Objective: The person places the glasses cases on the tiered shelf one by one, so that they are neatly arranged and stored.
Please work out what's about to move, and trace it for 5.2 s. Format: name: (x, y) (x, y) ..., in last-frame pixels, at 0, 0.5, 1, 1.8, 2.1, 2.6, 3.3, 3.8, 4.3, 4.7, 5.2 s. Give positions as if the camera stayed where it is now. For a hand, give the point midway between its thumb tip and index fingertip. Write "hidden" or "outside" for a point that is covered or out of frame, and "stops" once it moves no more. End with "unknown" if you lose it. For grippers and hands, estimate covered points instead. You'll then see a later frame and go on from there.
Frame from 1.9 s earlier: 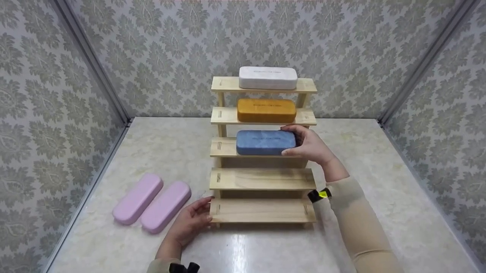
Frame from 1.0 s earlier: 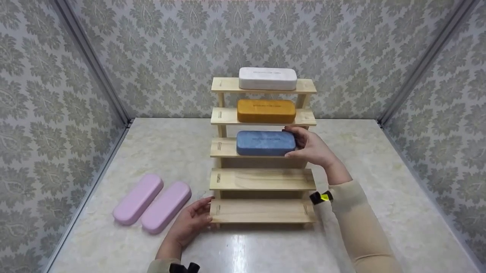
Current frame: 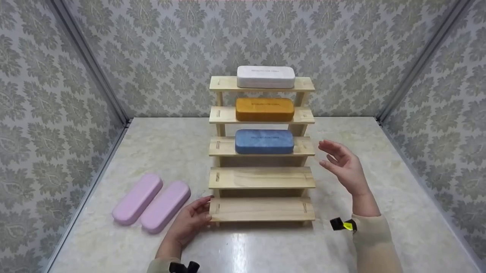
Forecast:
left hand: (208, 205) (208, 205) (208, 205) (208, 206) (208, 205) (201, 206) (146, 205) (148, 210) (150, 215) (152, 215) (153, 212)
right hand: (316, 150) (317, 176) (307, 195) (303, 203) stops

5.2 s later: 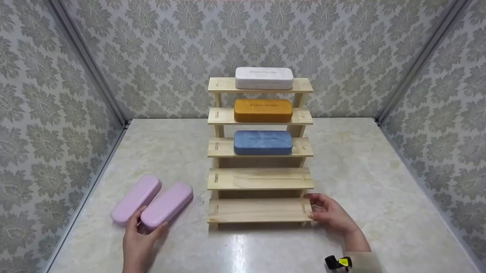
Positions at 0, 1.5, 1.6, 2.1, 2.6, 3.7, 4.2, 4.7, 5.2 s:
pink glasses case: (167, 206) (217, 184) (224, 184) (251, 179) (263, 177) stops
left hand: (152, 213) (194, 190) (202, 188) (230, 178) (243, 174) (242, 172) (241, 172) (237, 172) (218, 173)

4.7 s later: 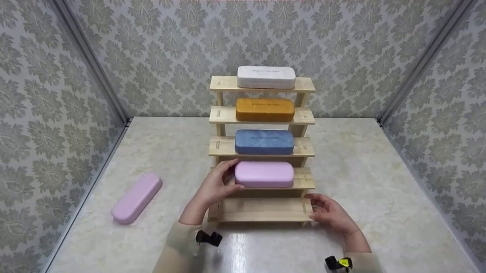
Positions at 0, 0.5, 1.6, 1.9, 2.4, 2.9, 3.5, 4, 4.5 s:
left hand: (237, 171) (218, 171) (131, 188) (112, 196) (114, 201) (121, 206) (122, 208) (122, 204) (124, 202)

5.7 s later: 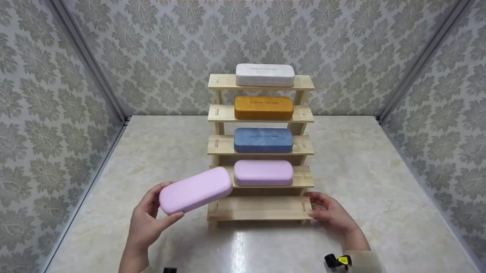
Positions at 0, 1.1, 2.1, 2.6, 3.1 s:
pink glasses case: (196, 191) (261, 207) stops
left hand: (173, 196) (240, 204) stops

